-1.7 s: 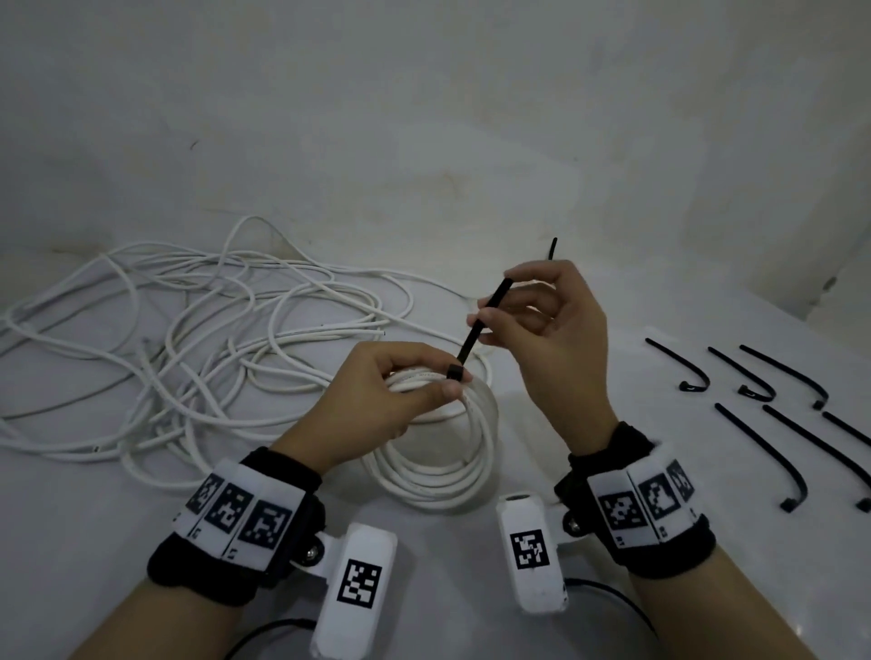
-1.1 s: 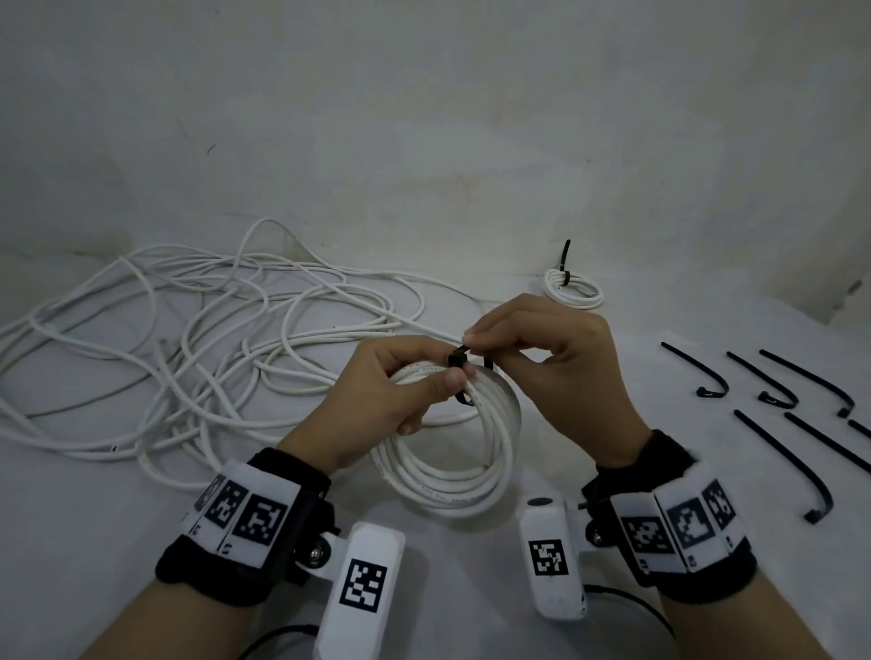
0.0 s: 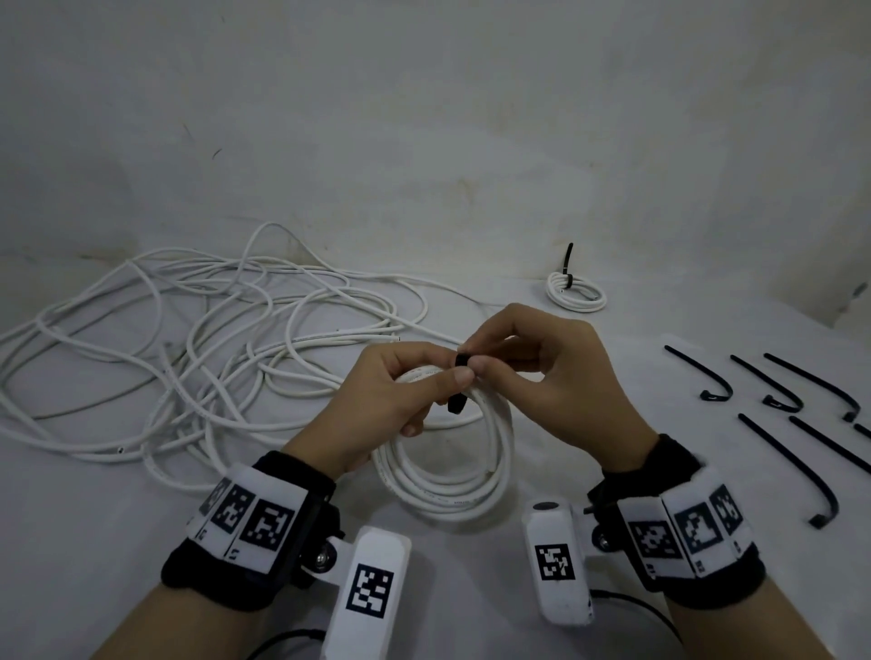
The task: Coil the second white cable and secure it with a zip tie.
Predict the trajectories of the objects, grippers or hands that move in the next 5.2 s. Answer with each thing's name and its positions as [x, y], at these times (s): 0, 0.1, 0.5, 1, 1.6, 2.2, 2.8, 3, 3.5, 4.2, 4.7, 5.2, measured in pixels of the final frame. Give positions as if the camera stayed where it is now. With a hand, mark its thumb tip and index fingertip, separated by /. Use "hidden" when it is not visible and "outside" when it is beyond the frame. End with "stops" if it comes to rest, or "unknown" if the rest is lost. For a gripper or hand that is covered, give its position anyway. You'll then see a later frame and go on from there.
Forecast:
white coiled cable: [445, 449] [446, 447] [444, 449] [443, 452] [449, 456] [463, 458] [433, 408] [433, 412] [458, 373] [463, 373] [455, 354] [543, 297]
black zip tie: [460, 377] [461, 376] [464, 381] [463, 377] [482, 362] [485, 349] [423, 303] [429, 306] [453, 270] [458, 275] [440, 258] [532, 219]
left hand: [466, 374]/[470, 381] [465, 375]/[472, 377] [473, 369]/[476, 383] [470, 377]/[465, 392] [475, 383]/[457, 378] [481, 376]/[448, 378] [386, 311]/[411, 340] [394, 311]/[417, 340] [386, 310]/[423, 357] [428, 322]/[450, 336] [413, 329]/[437, 297] [491, 251]/[514, 264]
right hand: [472, 360]/[473, 354] [472, 356]/[473, 353] [474, 344]/[476, 350] [470, 344]/[470, 344] [489, 316]/[496, 325] [476, 322]/[494, 339] [482, 352]/[453, 337] [463, 370]/[453, 340] [492, 325]/[467, 309] [494, 331]/[481, 307] [477, 323]/[488, 309] [575, 278]/[566, 293]

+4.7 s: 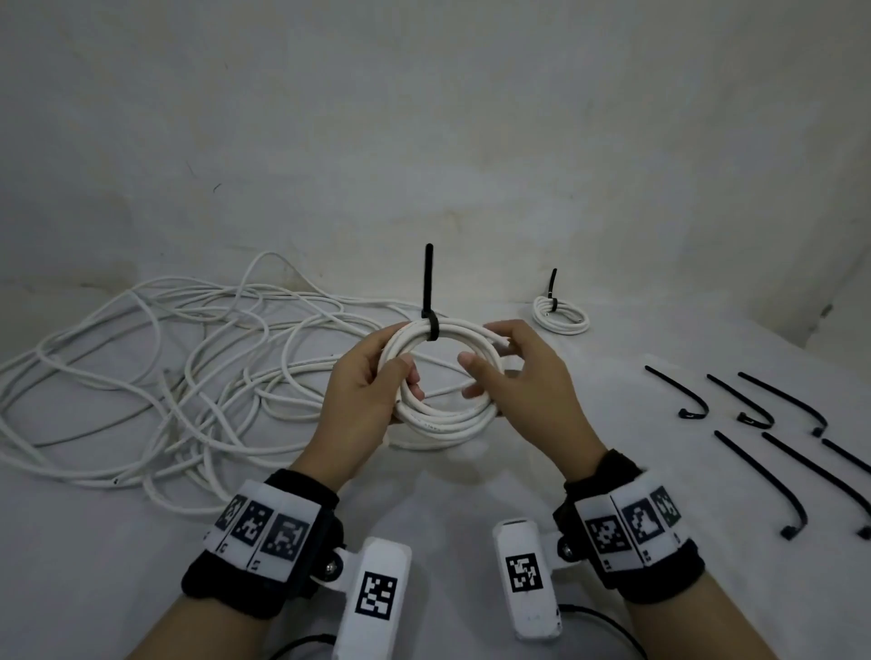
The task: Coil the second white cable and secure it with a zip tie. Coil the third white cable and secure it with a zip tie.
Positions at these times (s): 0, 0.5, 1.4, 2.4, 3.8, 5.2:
white coiled cable: [444, 380] [526, 324] [615, 313] [621, 318] stops
black zip tie: [429, 293] [509, 257] [629, 294] stops
long white cable: hidden hidden hidden [481, 339] [358, 228] [396, 388]
left hand: [405, 356]/[427, 326] [477, 282]/[498, 294] [497, 364]/[487, 347] [450, 341]/[451, 350] [293, 232]/[267, 284] [403, 358]/[405, 403]
right hand: [464, 350]/[474, 336] [555, 305]/[547, 319] [638, 317]/[644, 316] [505, 337]/[502, 343] [428, 233]/[416, 254] [395, 395]/[404, 409]

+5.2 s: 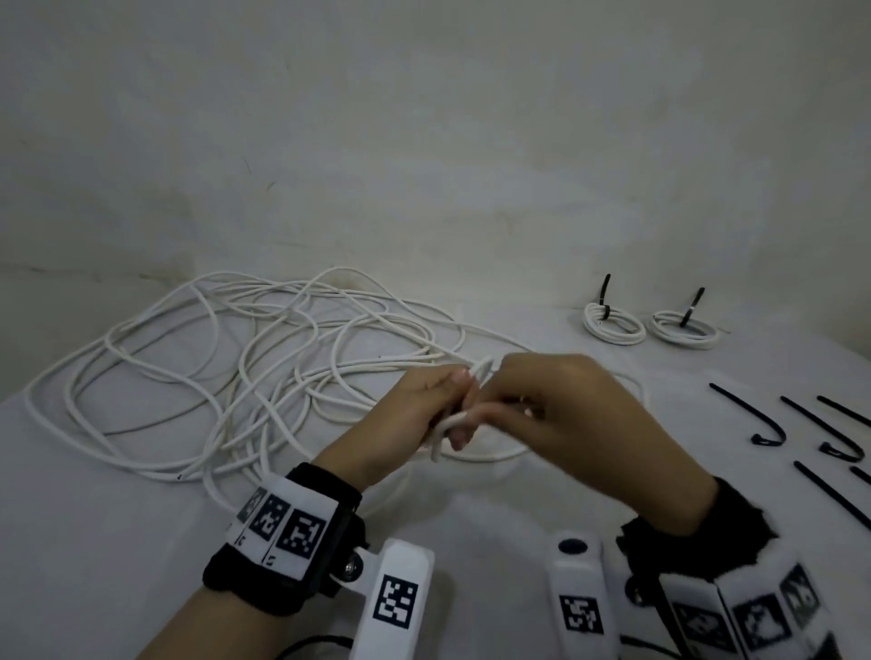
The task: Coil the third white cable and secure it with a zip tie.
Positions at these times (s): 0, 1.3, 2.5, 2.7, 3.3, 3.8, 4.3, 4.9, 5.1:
long white cable: [463, 401] [458, 381] [388, 305] [375, 308] [396, 342] [458, 411] [472, 396] [447, 404] [447, 405]
left hand: [467, 369]/[469, 416] [446, 353]/[458, 398] [310, 296]/[315, 326] [298, 302]/[302, 327] [343, 307]/[362, 334] [453, 360]/[464, 395] [428, 327]/[445, 389] [443, 349]/[462, 381] [439, 343]/[470, 380]
right hand: [467, 412]/[472, 424] [482, 349]/[506, 400] [528, 370]/[513, 364] [536, 374]/[500, 363] [453, 445]/[403, 444] [472, 390]/[473, 388] [487, 354]/[485, 332] [490, 406]/[441, 341] [484, 404]/[435, 345]

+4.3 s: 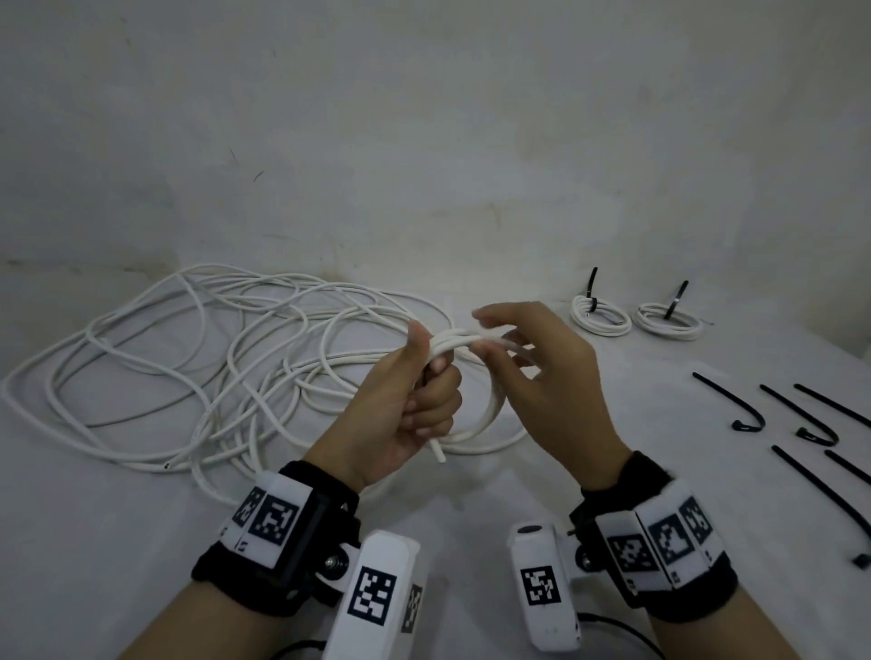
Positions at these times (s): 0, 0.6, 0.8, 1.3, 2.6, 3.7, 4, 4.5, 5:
long white cable: [463, 381] [438, 391] [438, 392] [449, 389] [392, 315] [433, 395] [450, 398] [466, 399] [452, 378]
left hand: [419, 312]/[436, 374] [434, 335]/[453, 368] [430, 329]/[461, 366] [433, 324]/[442, 362] [322, 280]/[344, 304] [411, 317]/[442, 360] [426, 331]/[448, 385] [436, 327]/[447, 380] [418, 319]/[428, 354]
right hand: [478, 340]/[475, 319] [480, 393]/[431, 329] [475, 390]/[426, 332] [477, 347]/[450, 333] [551, 303]/[556, 312] [421, 405]/[427, 379] [439, 353]/[450, 338] [459, 327]/[468, 364] [476, 333]/[449, 349]

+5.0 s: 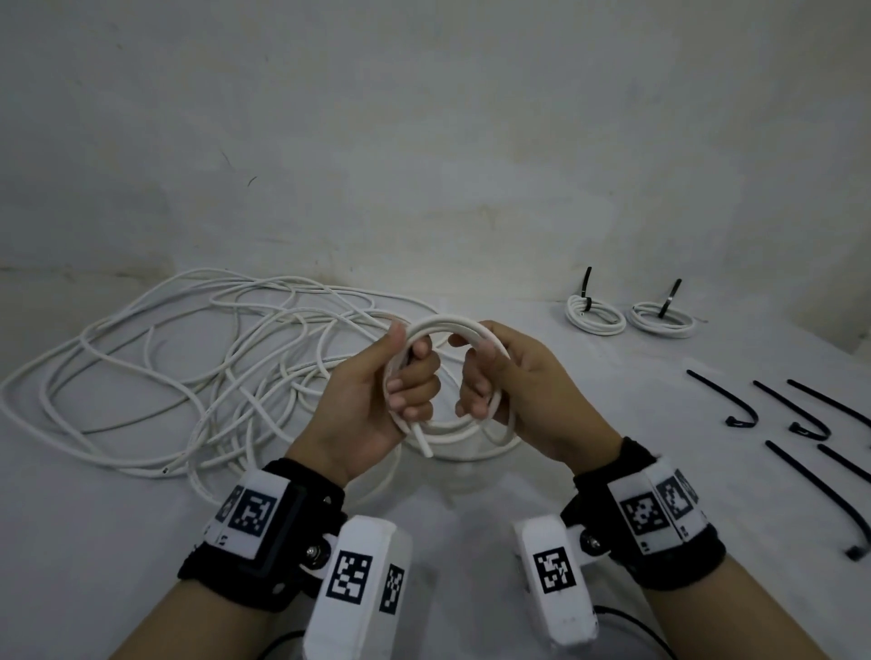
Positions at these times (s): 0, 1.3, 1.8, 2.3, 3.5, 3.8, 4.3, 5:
long white cable: [448, 378] [416, 360] [387, 329] [372, 335] [449, 397] [424, 372] [445, 381] [444, 381]
left hand: [413, 320]/[423, 354] [375, 306]/[373, 340] [324, 291]/[335, 322] [302, 293]/[327, 320] [423, 327]/[438, 375] [362, 294]/[397, 347] [420, 319]/[440, 349] [410, 309]/[407, 368]
right hand: [471, 333]/[445, 349] [494, 336]/[485, 372] [532, 317]/[543, 314] [516, 375]/[489, 364] [453, 331]/[464, 333] [436, 335]/[422, 285] [476, 362]/[439, 296] [482, 348]/[445, 311]

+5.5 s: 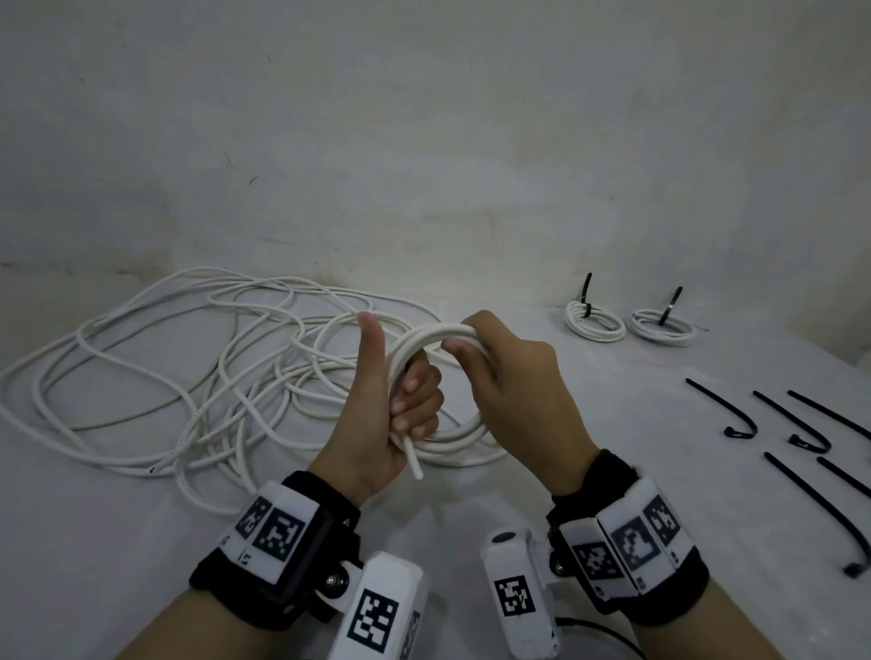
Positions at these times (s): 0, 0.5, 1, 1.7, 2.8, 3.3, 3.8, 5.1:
long white cable: [441, 388] [435, 388] [408, 366] [307, 317] [433, 391] [416, 381] [440, 389] [359, 339]
left hand: [357, 315]/[405, 391] [400, 331]/[393, 376] [387, 305]/[356, 354] [257, 282]/[250, 326] [400, 314]/[421, 367] [403, 341]/[374, 364] [390, 306]/[423, 363] [303, 290]/[315, 325]
right hand: [454, 334]/[459, 344] [446, 337]/[452, 354] [454, 331]/[473, 362] [574, 267]/[579, 270] [423, 331]/[440, 330] [423, 366]/[415, 296] [463, 348]/[445, 322] [444, 428]/[398, 427]

